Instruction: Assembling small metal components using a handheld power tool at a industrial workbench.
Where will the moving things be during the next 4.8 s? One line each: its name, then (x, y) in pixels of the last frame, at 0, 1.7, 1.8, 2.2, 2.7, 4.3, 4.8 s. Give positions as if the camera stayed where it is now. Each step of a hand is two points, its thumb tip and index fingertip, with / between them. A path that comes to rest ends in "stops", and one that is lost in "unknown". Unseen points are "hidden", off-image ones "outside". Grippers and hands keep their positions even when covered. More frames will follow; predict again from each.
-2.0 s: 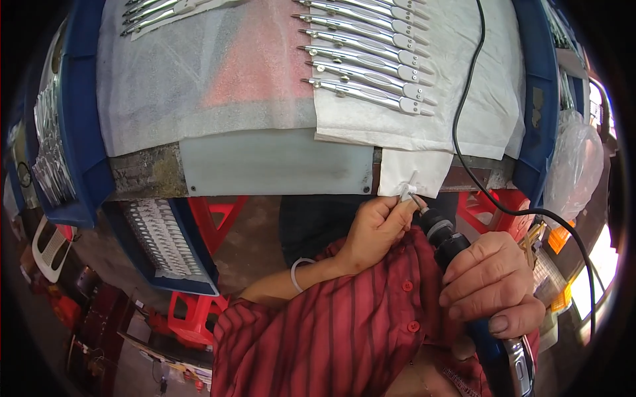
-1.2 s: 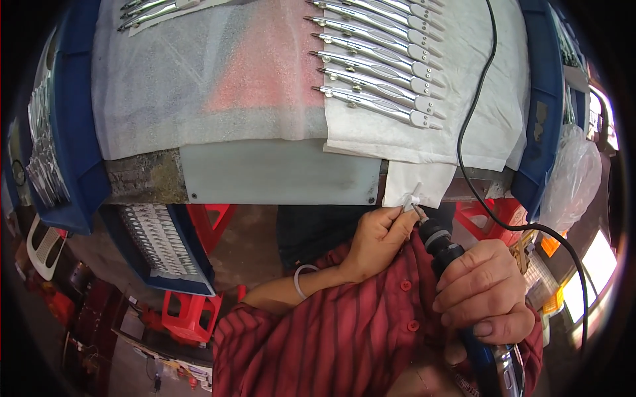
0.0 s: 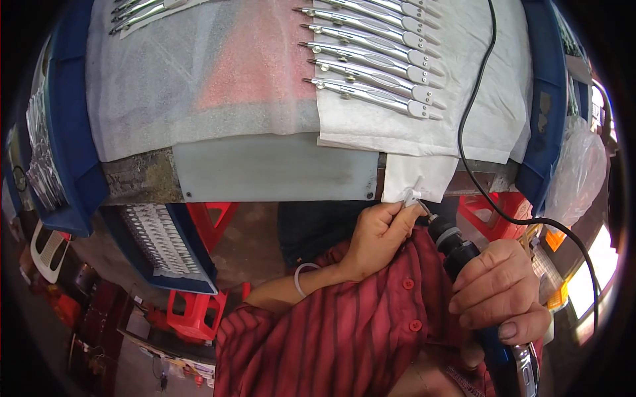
black and blue corded electric screwdriver: (487, 306) (485, 309) (488, 308) (489, 308) (486, 309) (558, 264) (537, 309)
right hand: (455, 362)/(506, 333) (451, 358)/(499, 327) (454, 356)/(504, 325) (484, 341)/(503, 328) (454, 356)/(500, 323) (520, 265)/(561, 224) (501, 308)/(543, 265)

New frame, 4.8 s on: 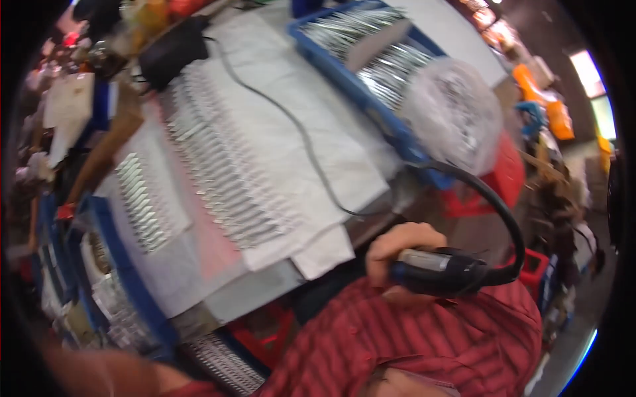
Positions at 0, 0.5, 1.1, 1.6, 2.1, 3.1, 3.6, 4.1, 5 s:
black and blue corded electric screwdriver: (429, 271) (458, 315) (458, 331) (447, 337) (447, 337) (442, 340) (433, 349) (432, 345) (448, 344)
left hand: (86, 192)/(80, 165) (144, 234)/(136, 208) (151, 309)/(135, 284) (208, 348)/(187, 325) (338, 371)/(316, 355) outside outside outside outside
right hand: (380, 294)/(371, 252) (419, 338)/(414, 310) (437, 354)/(424, 328) (427, 358)/(413, 335) (425, 359)/(410, 339) (422, 360)/(403, 337) (417, 366)/(395, 346) (417, 364)/(394, 344) (403, 362)/(402, 342)

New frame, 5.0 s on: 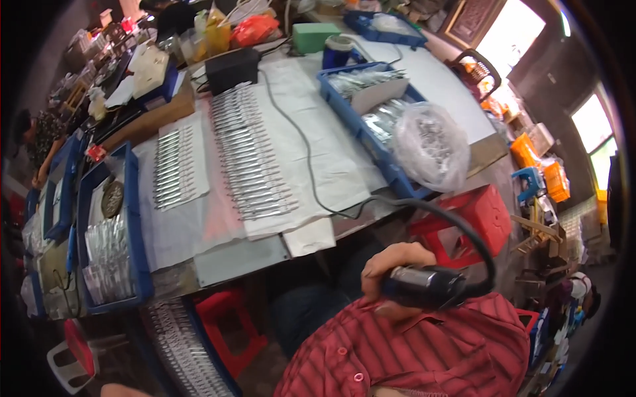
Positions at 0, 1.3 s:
black and blue corded electric screwdriver: (417, 285) (406, 181)
left hand: outside (254, 132)/(252, 125)
right hand: (372, 312)/(369, 269) (377, 205)/(374, 177)

